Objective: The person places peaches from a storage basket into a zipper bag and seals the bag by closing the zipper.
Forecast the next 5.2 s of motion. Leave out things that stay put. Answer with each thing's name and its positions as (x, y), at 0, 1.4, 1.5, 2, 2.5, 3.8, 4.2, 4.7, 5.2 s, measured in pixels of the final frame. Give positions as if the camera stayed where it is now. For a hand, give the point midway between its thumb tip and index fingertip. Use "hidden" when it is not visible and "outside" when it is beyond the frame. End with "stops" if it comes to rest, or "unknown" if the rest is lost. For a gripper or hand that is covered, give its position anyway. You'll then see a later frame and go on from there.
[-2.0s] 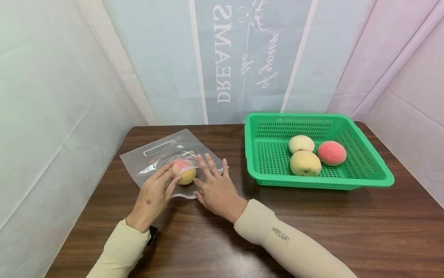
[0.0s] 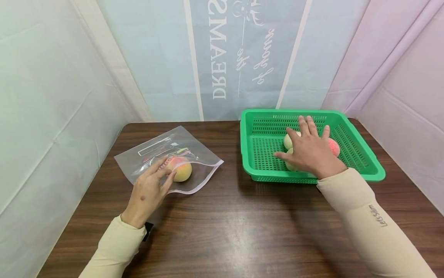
yellow peach: (291, 160) (291, 160) (291, 160) (298, 158) (298, 158) (291, 152) (285, 147) (278, 141) (266, 140)
right hand: (285, 141) (308, 154) (308, 156) (307, 159) (307, 160) (301, 151) (295, 146) (288, 142) (275, 142)

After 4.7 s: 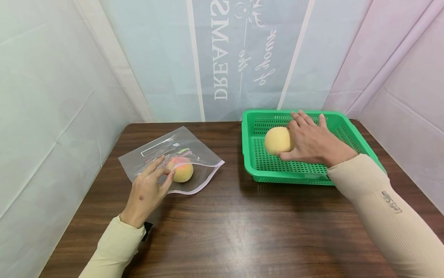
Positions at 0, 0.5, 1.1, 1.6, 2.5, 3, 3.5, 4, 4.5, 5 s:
yellow peach: (279, 141) (267, 140) (247, 147) (234, 154) (216, 175) (208, 186) (203, 184) (198, 182) stops
right hand: (289, 142) (277, 142) (256, 149) (243, 156) (225, 178) (215, 188) (210, 187) (205, 183) stops

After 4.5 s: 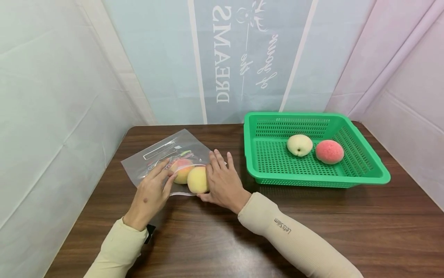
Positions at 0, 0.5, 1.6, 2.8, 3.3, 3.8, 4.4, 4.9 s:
pink and yellow peach: (182, 171) (182, 171) (182, 171) (180, 167) (177, 165) (174, 164) (169, 162) (168, 161)
yellow peach: (199, 180) (201, 180) hidden (201, 170) (202, 166) (199, 164) (195, 160) (192, 158)

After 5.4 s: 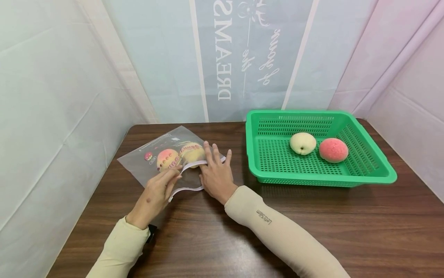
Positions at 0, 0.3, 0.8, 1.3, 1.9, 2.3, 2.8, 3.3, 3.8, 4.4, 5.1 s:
right hand: (203, 169) (204, 172) (236, 157) (318, 131) (341, 132) (347, 139) (344, 145) (342, 146) (341, 149) (341, 148) (342, 153)

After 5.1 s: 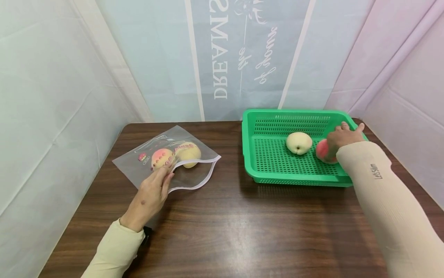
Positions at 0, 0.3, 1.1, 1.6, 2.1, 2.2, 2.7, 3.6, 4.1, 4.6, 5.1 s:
red-pink peach: (327, 151) (324, 145) (308, 135) (294, 133) (281, 132) (276, 133) (255, 138) (216, 164) (207, 175) (200, 177) (196, 178)
right hand: (339, 153) (334, 148) (317, 135) (302, 134) (289, 135) (283, 134) (262, 140) (224, 168) (214, 177) (206, 179) (201, 180)

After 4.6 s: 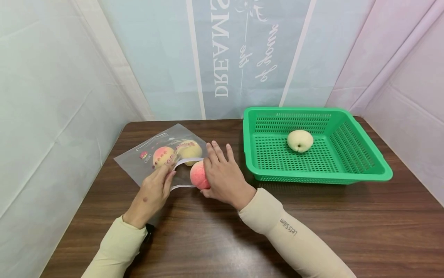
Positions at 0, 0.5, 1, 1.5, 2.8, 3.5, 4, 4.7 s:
red-pink peach: (201, 175) (198, 176) (195, 177) (191, 175) (186, 173) (179, 169) stops
right hand: (207, 177) (203, 178) (200, 179) (204, 180) (198, 184) (191, 177) (192, 177) (198, 171)

